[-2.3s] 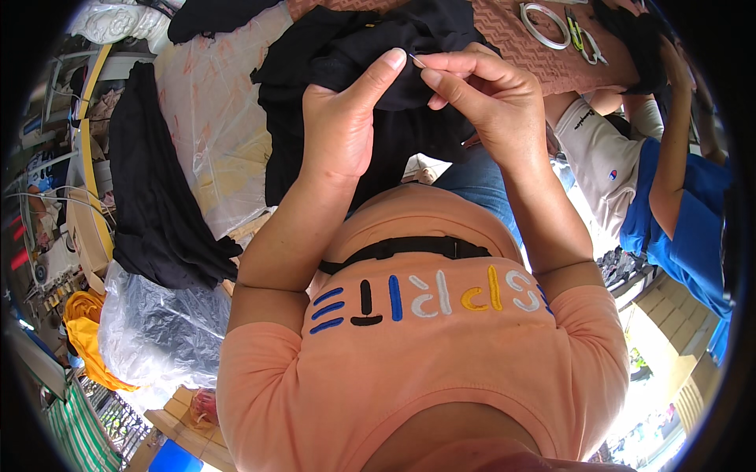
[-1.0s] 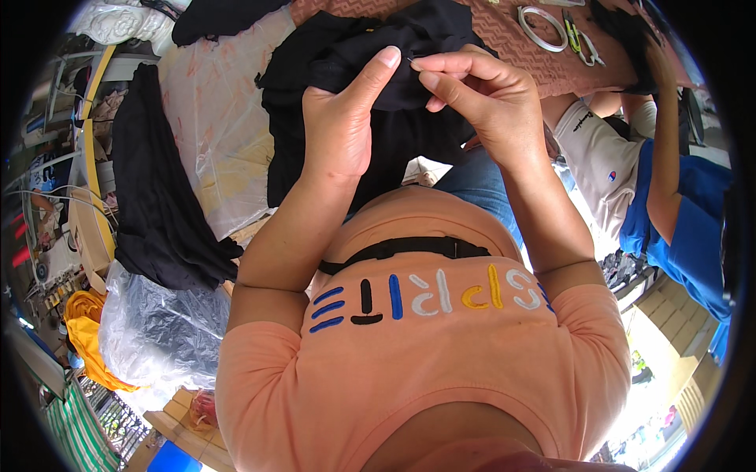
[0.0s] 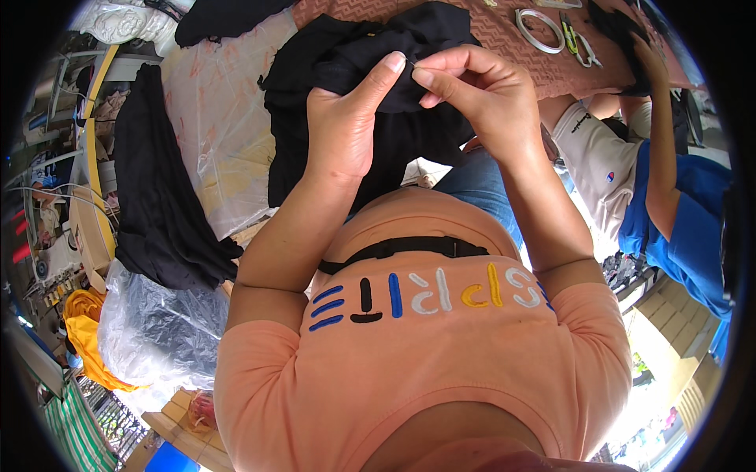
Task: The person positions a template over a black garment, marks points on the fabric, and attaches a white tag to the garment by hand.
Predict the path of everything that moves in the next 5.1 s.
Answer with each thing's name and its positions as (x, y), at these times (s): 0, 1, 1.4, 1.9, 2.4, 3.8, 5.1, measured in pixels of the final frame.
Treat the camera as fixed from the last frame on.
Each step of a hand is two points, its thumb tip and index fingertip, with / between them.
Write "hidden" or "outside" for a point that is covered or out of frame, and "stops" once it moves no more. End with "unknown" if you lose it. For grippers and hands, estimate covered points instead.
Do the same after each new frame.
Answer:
black garment with white marker: (389, 106) (382, 120) (382, 120) (382, 114) (384, 110) (391, 118) (379, 107)
sewing needle: (415, 65) (415, 52) (407, 57) (391, 48) (373, 39) hidden hidden
left hand: (396, 63)/(398, 49) (410, 65)/(404, 49) (405, 61)/(401, 51) (385, 47)/(381, 47) (368, 38)/(378, 44) (419, 82)/(425, 79) (392, 30)/(389, 30)
right hand: (418, 77)/(415, 69) (431, 41)/(429, 31) (433, 41)/(438, 32) (416, 67)/(419, 57) (408, 115)/(414, 77) outside outside

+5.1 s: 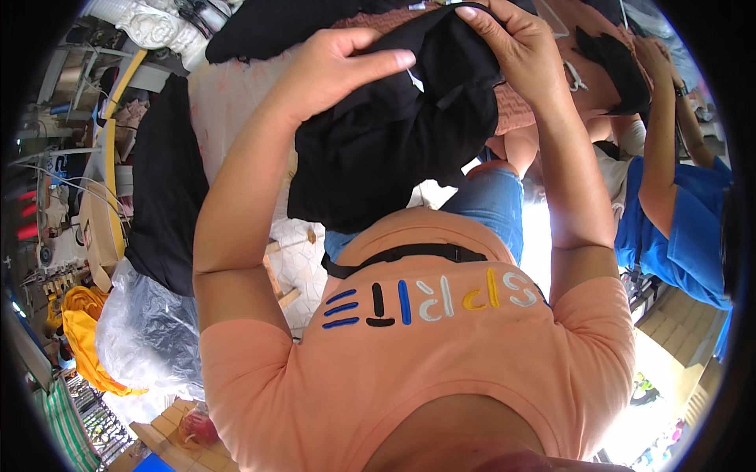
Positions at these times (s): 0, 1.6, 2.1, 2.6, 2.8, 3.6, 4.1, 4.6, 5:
black garment with white marker: (396, 127) hidden (336, 120) outside (359, 1) (350, 126) (334, 131) (334, 131) (334, 123)

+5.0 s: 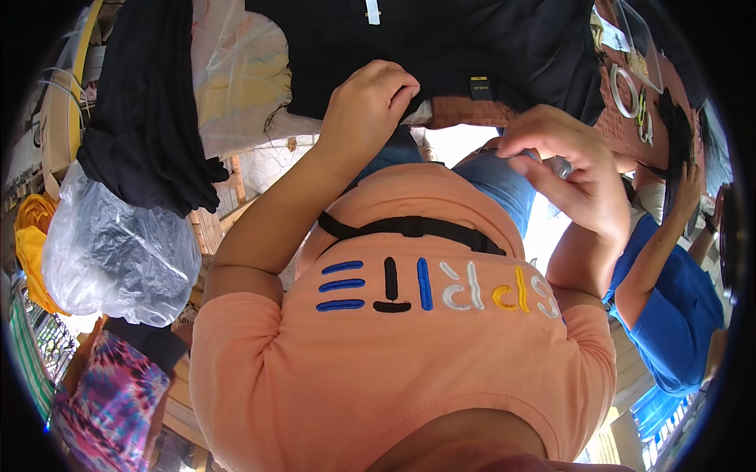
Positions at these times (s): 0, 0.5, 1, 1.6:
black garment with white marker: (431, 45) (472, 13) (457, 22) (437, 22)
left hand: (415, 90)/(411, 75) outside outside (362, 7)/(361, 1)
right hand: (519, 164)/(506, 149) (386, 28)/(381, 28) (411, 13)/(399, 16) (477, 53)/(466, 58)

